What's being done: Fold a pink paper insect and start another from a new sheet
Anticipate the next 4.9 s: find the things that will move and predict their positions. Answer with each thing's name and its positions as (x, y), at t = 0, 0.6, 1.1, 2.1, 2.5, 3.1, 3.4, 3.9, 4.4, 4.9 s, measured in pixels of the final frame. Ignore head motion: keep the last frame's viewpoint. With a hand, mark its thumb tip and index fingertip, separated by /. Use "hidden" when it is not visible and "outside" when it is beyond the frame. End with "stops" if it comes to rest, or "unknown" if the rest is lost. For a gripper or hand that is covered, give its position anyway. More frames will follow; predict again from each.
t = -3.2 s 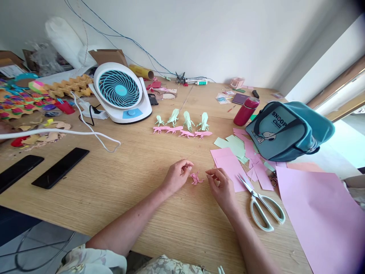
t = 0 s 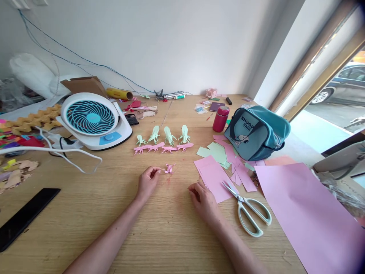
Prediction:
white-handled scissors: (246, 207) (246, 207) (246, 207) (246, 207) (246, 207) (246, 207) (242, 204) (252, 203) (257, 210) (257, 210)
left hand: (160, 171)/(160, 171) (158, 170)/(160, 172) (157, 170)/(159, 172) (167, 185)/(173, 172) (171, 185)/(173, 171) (174, 186)/(173, 169) (175, 184)/(173, 169) (176, 183)/(173, 170) (176, 193)/(180, 191) (175, 192)/(180, 191)
right hand: (193, 193)/(189, 193) (193, 192)/(190, 194) (195, 190)/(192, 191) (194, 189)/(191, 190) (195, 190)/(190, 189) (217, 197)/(212, 193) (244, 212)/(243, 204) (257, 213)/(255, 207) (216, 200)/(217, 187) (222, 200)/(217, 190)

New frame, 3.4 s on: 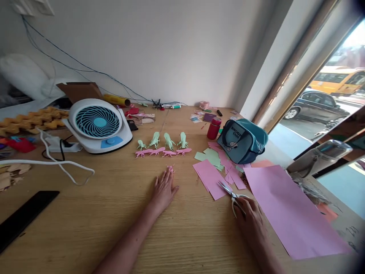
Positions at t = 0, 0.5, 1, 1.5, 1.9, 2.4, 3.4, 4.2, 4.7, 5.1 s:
white-handled scissors: (235, 199) (243, 198) (247, 202) stops
small pink paper sheet: (211, 178) (211, 178) (211, 178) (211, 179) (213, 180) (184, 188) (193, 187) (190, 185) stops
left hand: (177, 184)/(174, 171) (178, 183)/(174, 171) (178, 191)/(182, 190) (178, 190)/(182, 190) (178, 190)/(182, 190) (176, 181)/(178, 178) (177, 181)/(177, 176) (174, 180)/(173, 174) (169, 180)/(174, 173) (172, 191)/(181, 177)
right hand: (237, 205)/(236, 199) (247, 206)/(245, 202) (213, 196)/(214, 186) (219, 197)/(214, 189) (223, 193)/(219, 190) (195, 193)/(189, 192) (203, 187)/(200, 188) (203, 183)/(204, 177) (202, 184)/(200, 181) (205, 183)/(202, 181)

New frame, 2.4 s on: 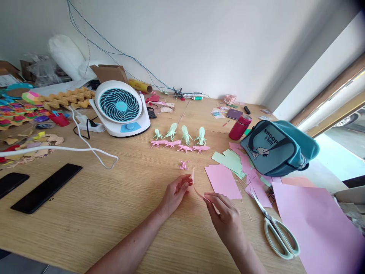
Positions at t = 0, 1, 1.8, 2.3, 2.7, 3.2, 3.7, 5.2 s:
small pink paper sheet: (198, 191) (207, 192) (203, 188) (202, 189) (205, 188) (205, 188) (203, 186) (202, 186)
left hand: (190, 182)/(192, 178) (191, 182)/(190, 175) (188, 181)/(187, 173) (182, 179)/(188, 173) (184, 191)/(196, 178) (180, 189)/(196, 181) (185, 188)/(193, 182) (195, 197)/(195, 183)
right hand: (210, 201)/(203, 198) (220, 195)/(216, 196) (220, 191)/(222, 183) (219, 191)/(217, 187) (222, 190)/(218, 187) (224, 190)/(220, 188) (225, 193)/(221, 185) (219, 198)/(213, 197)

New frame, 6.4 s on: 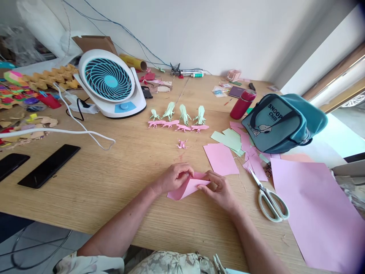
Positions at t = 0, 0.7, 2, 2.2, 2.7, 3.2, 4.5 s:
small pink paper sheet: (188, 187) (189, 185) (189, 181) (189, 180) (195, 178) (196, 177) (200, 177)
left hand: (190, 174)/(193, 179) (194, 176)/(191, 179) (192, 170)/(188, 174) (191, 169)/(188, 172) (194, 172)/(192, 174) (194, 173)/(191, 175) (194, 178)/(193, 180)
right hand: (198, 186)/(202, 188) (204, 182)/(205, 181) (210, 173)/(212, 178) (210, 172)/(211, 170) (209, 172)/(206, 172) (212, 172)/(208, 168) (218, 169)/(217, 169)

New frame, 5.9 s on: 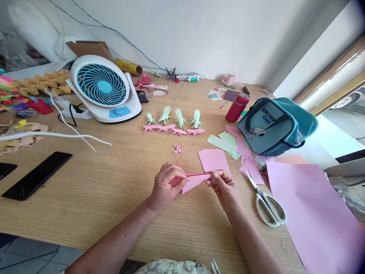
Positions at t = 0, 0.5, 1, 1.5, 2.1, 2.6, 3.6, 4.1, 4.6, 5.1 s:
small pink paper sheet: (193, 182) (186, 183) (184, 189) (183, 190) (183, 190) (185, 186) (182, 188) (182, 188) (174, 185) (175, 185)
left hand: (187, 177)/(186, 180) (185, 174)/(181, 176) (183, 178)/(179, 181) (183, 180)/(180, 181) (184, 180)/(183, 183) (189, 200)/(183, 187) (193, 213)/(186, 183) (195, 216)/(186, 183) (193, 213)/(185, 184) (191, 215)/(184, 185)
right hand: (213, 174)/(211, 175) (204, 178)/(206, 180) (204, 186)/(201, 188) (204, 188)/(199, 190) (202, 187)/(197, 192) (204, 193)/(195, 193) (198, 188)/(189, 185) (199, 189)/(189, 181) (186, 208)/(183, 184) (185, 216)/(182, 188)

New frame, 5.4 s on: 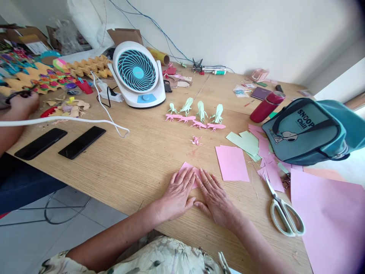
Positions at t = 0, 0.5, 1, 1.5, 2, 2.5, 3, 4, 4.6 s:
small pink paper sheet: (189, 174) (186, 175) (186, 174) (192, 176) (192, 174) (192, 178) (195, 179) (200, 185) (209, 163)
left hand: (195, 197)/(196, 174) (204, 213)/(200, 179) (205, 213)/(200, 178) (206, 216)/(205, 183) (201, 219)/(201, 183) (186, 222)/(190, 188) (187, 188)/(181, 176) (192, 190)/(202, 163) (206, 158)/(205, 162)
right hand: (195, 203)/(196, 176) (195, 203)/(196, 176) (196, 200)/(199, 176) (206, 197)/(216, 177) (201, 202)/(205, 180) (205, 195)/(217, 178) (209, 196)/(218, 179) (205, 187)/(209, 190) (215, 168)/(218, 174)

